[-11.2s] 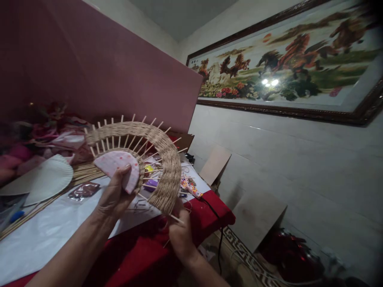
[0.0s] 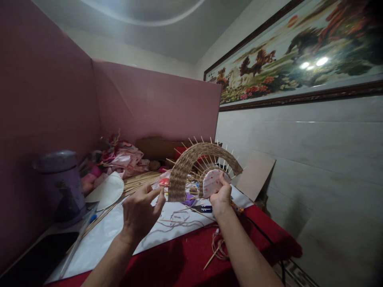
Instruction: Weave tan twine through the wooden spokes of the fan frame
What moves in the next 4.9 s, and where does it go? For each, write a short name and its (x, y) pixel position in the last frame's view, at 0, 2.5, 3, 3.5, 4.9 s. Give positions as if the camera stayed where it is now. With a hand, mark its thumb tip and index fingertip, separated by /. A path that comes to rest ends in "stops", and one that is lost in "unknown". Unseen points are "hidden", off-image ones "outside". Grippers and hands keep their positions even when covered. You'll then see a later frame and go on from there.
twine-woven fan frame with wooden spokes and pink center: hidden (213, 169) (210, 165) (206, 161) (203, 161)
left hand: (162, 192)/(163, 193) (171, 194)/(171, 199) (167, 192)/(167, 195) (160, 188)/(161, 193) (157, 194)/(153, 191)

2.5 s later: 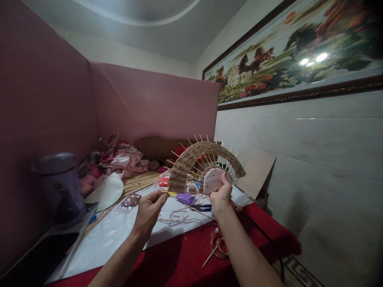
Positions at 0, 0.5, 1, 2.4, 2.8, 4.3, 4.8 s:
twine-woven fan frame with wooden spokes and pink center: (211, 168) (207, 164) (204, 160) (201, 160) (201, 161) (194, 165) (196, 164)
left hand: (169, 193)/(170, 199) (165, 191)/(165, 194) (158, 188)/(159, 193) (156, 194)/(152, 191) (155, 188)/(148, 195) (151, 184)/(144, 197) (153, 186)/(148, 196)
right hand: (223, 172)/(221, 173) (218, 168)/(213, 169) (204, 169)/(197, 170) (193, 174)/(192, 172) (195, 173)/(190, 173) (190, 175)/(186, 175) (190, 173)/(184, 174)

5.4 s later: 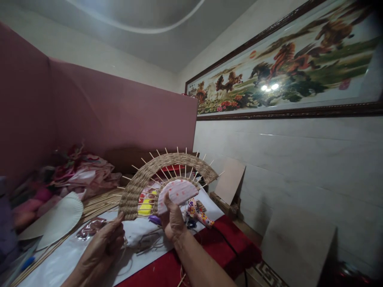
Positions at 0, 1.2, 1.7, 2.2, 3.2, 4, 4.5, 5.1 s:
left hand: (125, 215)/(114, 228) (126, 215)/(118, 227) (127, 214)/(118, 228) (126, 215)/(125, 217) (149, 223)/(151, 225) (146, 217)/(144, 196) (155, 223)/(144, 196) (157, 216)/(149, 189)
right hand: (166, 192)/(161, 192) (175, 191)/(163, 191) (176, 191)/(169, 190) (179, 189)/(168, 190) (174, 192)/(154, 192) (171, 193)/(158, 191) (169, 193)/(152, 194) (169, 194)/(154, 194)

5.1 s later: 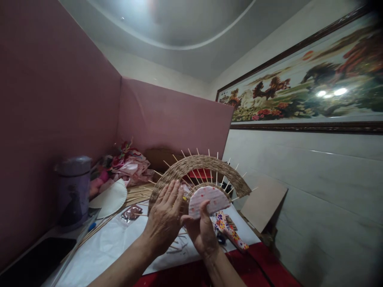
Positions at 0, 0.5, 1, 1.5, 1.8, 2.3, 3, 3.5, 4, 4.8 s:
left hand: (190, 216)/(184, 188) (183, 198)/(180, 174) (187, 191)/(178, 166) (189, 222)/(182, 190) (187, 218)/(176, 189) (182, 202)/(171, 179) (183, 204)/(172, 180) (186, 202)/(174, 180) (185, 200)/(176, 178) (155, 181)/(156, 167)
right hand: (203, 197)/(188, 194) (206, 198)/(185, 202) (202, 198)/(185, 191) (207, 197)/(192, 192) (209, 198)/(190, 192) (208, 198)/(191, 193) (206, 198)/(189, 193) (206, 197)/(191, 197) (206, 199)/(190, 199) (208, 198)/(191, 192)

